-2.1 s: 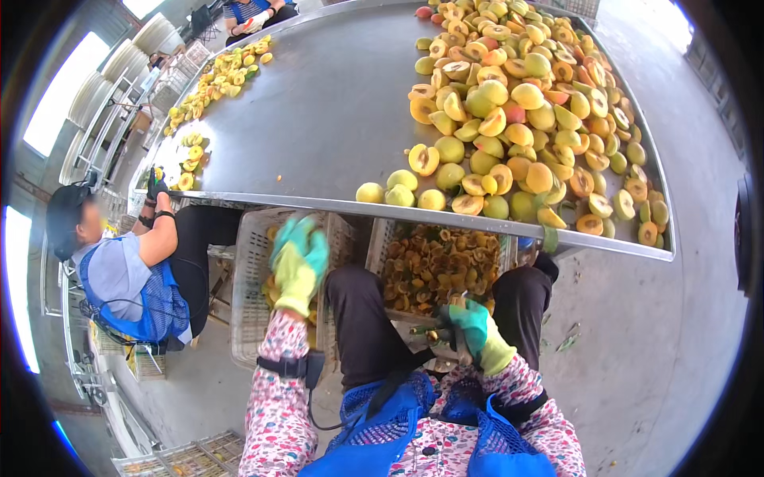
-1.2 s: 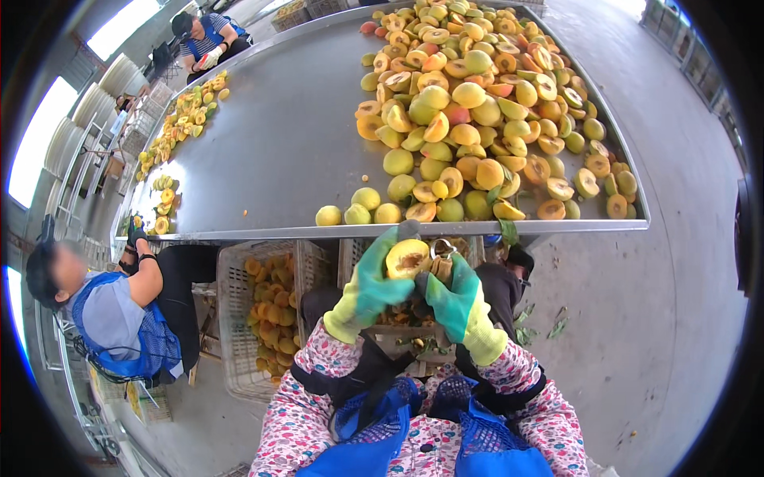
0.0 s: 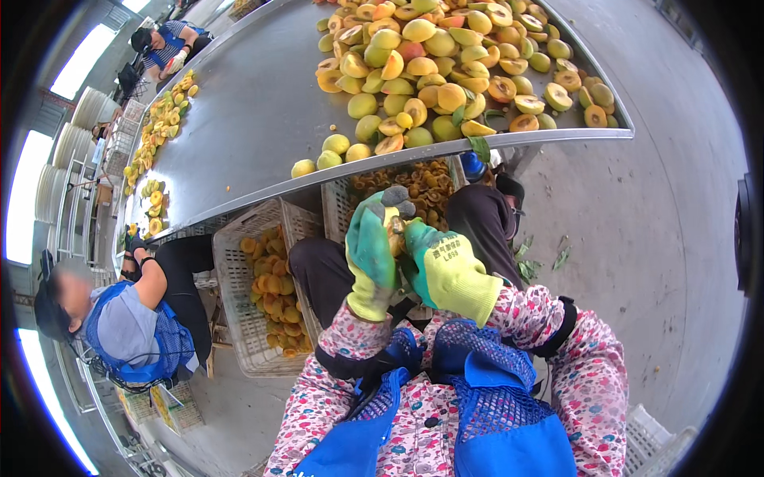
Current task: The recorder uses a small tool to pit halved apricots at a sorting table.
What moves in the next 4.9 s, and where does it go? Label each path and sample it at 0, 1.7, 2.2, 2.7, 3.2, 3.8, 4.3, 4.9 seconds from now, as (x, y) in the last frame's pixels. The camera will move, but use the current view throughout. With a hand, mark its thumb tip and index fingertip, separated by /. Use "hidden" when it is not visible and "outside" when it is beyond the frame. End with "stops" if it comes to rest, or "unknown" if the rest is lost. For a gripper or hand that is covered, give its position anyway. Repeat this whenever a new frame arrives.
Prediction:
small metal pitting tool with wooden handle: (402, 228) (416, 276) (416, 274) (416, 284) (410, 286) (418, 233) (424, 248) (404, 184)
yellow apricot half: (394, 233) (400, 283) (406, 273) (405, 289) (399, 289) (291, 264) hidden hidden
left hand: (374, 208)/(399, 194) (412, 252)/(424, 256) (399, 251)/(413, 241) (415, 254)/(427, 256) (405, 256)/(423, 259) (276, 252)/(285, 235) (323, 157)/(312, 143) (311, 149)/(329, 128)
right hand: (411, 269)/(409, 241) (424, 306)/(422, 299) (419, 299)/(420, 303) (422, 312)/(425, 304) (407, 311)/(412, 314) (410, 249)/(413, 249) (417, 256)/(418, 262) (397, 202)/(402, 188)

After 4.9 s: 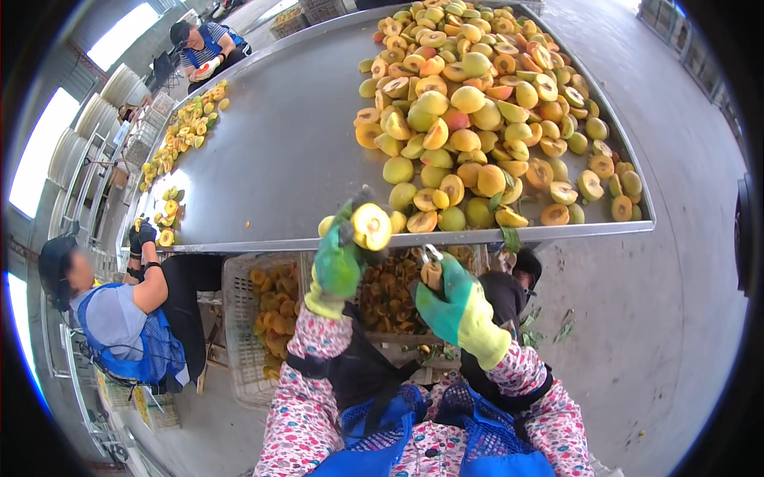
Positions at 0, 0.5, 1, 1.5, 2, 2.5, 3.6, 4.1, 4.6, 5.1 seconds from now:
small metal pitting tool with wooden handle: (432, 268) (418, 292) (424, 291) (435, 283) (429, 300) (432, 347) (418, 363) (422, 307) (436, 291) (446, 277)
yellow-green apricot half: (370, 227) (409, 294) (425, 292) (429, 296) (420, 314) (423, 337) (417, 346) (290, 326) hidden hidden
yellow-green apricot half: (399, 171) (399, 171) (399, 171) (399, 171) (399, 171) (399, 171) (399, 171) (399, 171) (396, 168) (392, 200)
left hand: (347, 222)/(366, 197) (390, 285)/(406, 262) (406, 281)/(417, 266) (425, 264)/(447, 269) (437, 272)/(447, 290) (425, 312)/(440, 311) (414, 337)/(427, 327) (275, 316)/(278, 301) (396, 182)/(381, 161) (375, 199)/(392, 185)
right hand: (423, 286)/(430, 271) (418, 321)/(428, 305) (427, 331)/(431, 310) (439, 328)/(440, 297) (431, 344)/(439, 329) (429, 372)/(432, 373) (415, 384)/(420, 392) (417, 320)/(413, 319) (427, 303)/(424, 306) (435, 292)/(437, 287)

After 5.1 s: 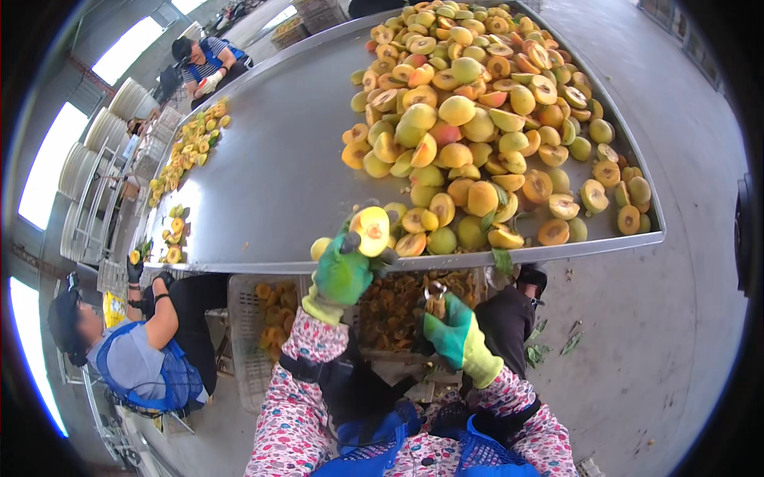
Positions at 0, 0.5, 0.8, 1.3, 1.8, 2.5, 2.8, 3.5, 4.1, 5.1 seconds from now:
small metal pitting tool with wooden handle: (434, 302) (418, 301) (416, 314) (415, 320) (412, 334) (386, 354) (416, 318) (434, 330) (431, 295) (438, 323)
yellow-green apricot half: (370, 230) (399, 317) (412, 328) (410, 325) (408, 332) (364, 336) (286, 343) hidden hidden hidden
orange-yellow apricot half: (386, 147) (386, 147) (386, 147) (386, 147) (386, 147) (386, 147) (386, 147) (385, 149) (394, 273) (441, 335)
left hand: (353, 230)/(375, 210) (371, 294)/(399, 273) (393, 315)/(406, 285) (394, 290)/(419, 284) (411, 301)/(425, 296) (354, 309)/(363, 294) (269, 328)/(284, 309) (402, 163)/(375, 135) (388, 258)/(400, 237) (435, 311)/(442, 294)
right hand: (423, 318)/(425, 311) (414, 334)/(424, 316) (421, 356)/(424, 330) (422, 357)/(424, 336) (408, 366)/(409, 351) (384, 371)/(377, 364) (411, 336)/(415, 332) (425, 343)/(427, 341) (424, 315)/(437, 308) (435, 367)/(442, 341)

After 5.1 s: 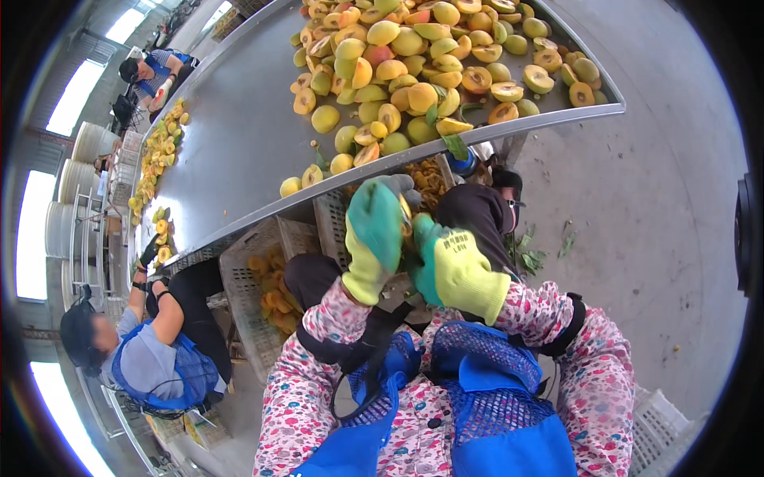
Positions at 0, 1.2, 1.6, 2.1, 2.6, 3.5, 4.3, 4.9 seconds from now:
small metal pitting tool with wooden handle: (407, 217) (422, 235) (424, 248) (425, 242) (418, 256) (432, 252) (383, 283) (347, 267)
orange-yellow apricot half: (405, 215) (410, 233) (391, 241) (397, 242) (410, 253) (428, 251) (378, 276) (339, 256)
left hand: (395, 196)/(401, 183) (385, 209)/(412, 210) (363, 224)/(376, 208) (376, 227)/(397, 208) (389, 228)/(409, 218) (423, 218)/(434, 213) (371, 248)/(387, 237) (321, 234)/(335, 224)
right hand: (417, 264)/(416, 235) (426, 259)/(433, 246) (418, 267)/(429, 259) (421, 260)/(433, 252) (424, 276)/(430, 265) (434, 277)/(431, 274) (385, 310)/(385, 308) (345, 285)/(350, 289)

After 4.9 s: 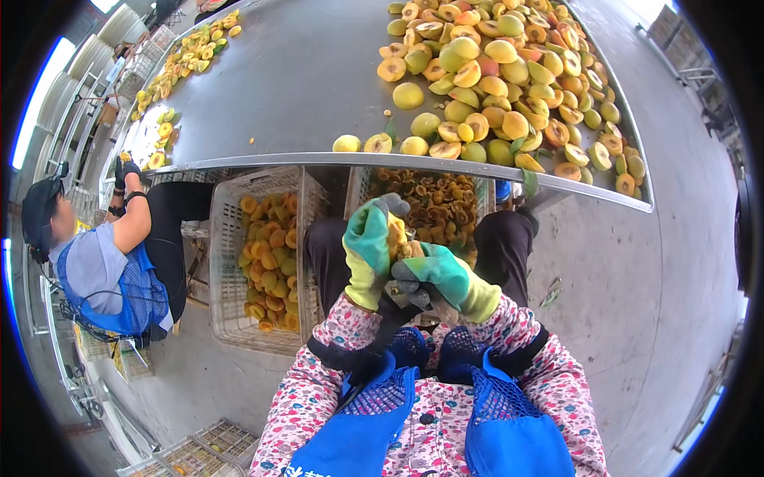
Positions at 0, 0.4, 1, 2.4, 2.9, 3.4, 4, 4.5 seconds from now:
small metal pitting tool with wooden handle: (409, 250) (411, 226) (431, 210) (485, 191) (434, 227) hidden hidden hidden
orange-yellow apricot half: (396, 236) (382, 229) (334, 203) hidden hidden hidden hidden hidden
orange-yellow apricot half: hidden hidden hidden (444, 189) (409, 219) (419, 228) (446, 207) (467, 210)
left hand: (384, 207)/(399, 202) (371, 198)/(392, 196) (316, 181)/(334, 168) (436, 177)/(439, 158) (361, 181)/(411, 182) (398, 185)/(430, 195) (438, 170)/(454, 181) (467, 195)/(472, 192)
right hand: (403, 269)/(402, 273) (403, 247)/(403, 238) (436, 231)/(436, 221) (462, 190)/(460, 187) (435, 246)/(447, 216) (432, 255)/(433, 241) (442, 252)/(445, 234) (451, 256)/(455, 252)

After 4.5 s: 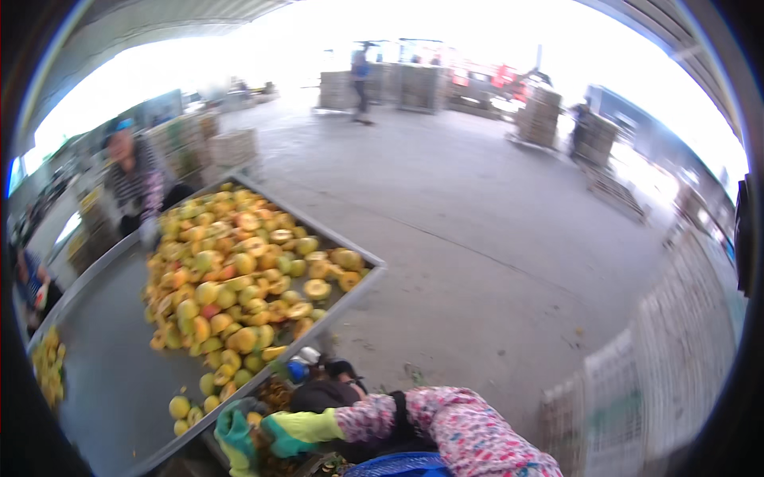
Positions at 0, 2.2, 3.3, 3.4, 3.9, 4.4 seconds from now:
small metal pitting tool with wooden handle: hidden hidden (256, 423) (259, 424) (269, 429) (282, 434)
left hand: (244, 415)/(248, 409) (194, 354)/(179, 325) (248, 419)/(236, 407) (247, 423)/(237, 412) (239, 433)/(234, 423) (228, 432)/(232, 410)
right hand: (279, 450)/(280, 445) (283, 444)/(277, 451) (254, 433)/(260, 429) (268, 445)/(260, 428) (277, 460)/(261, 440) (289, 448)/(283, 436)

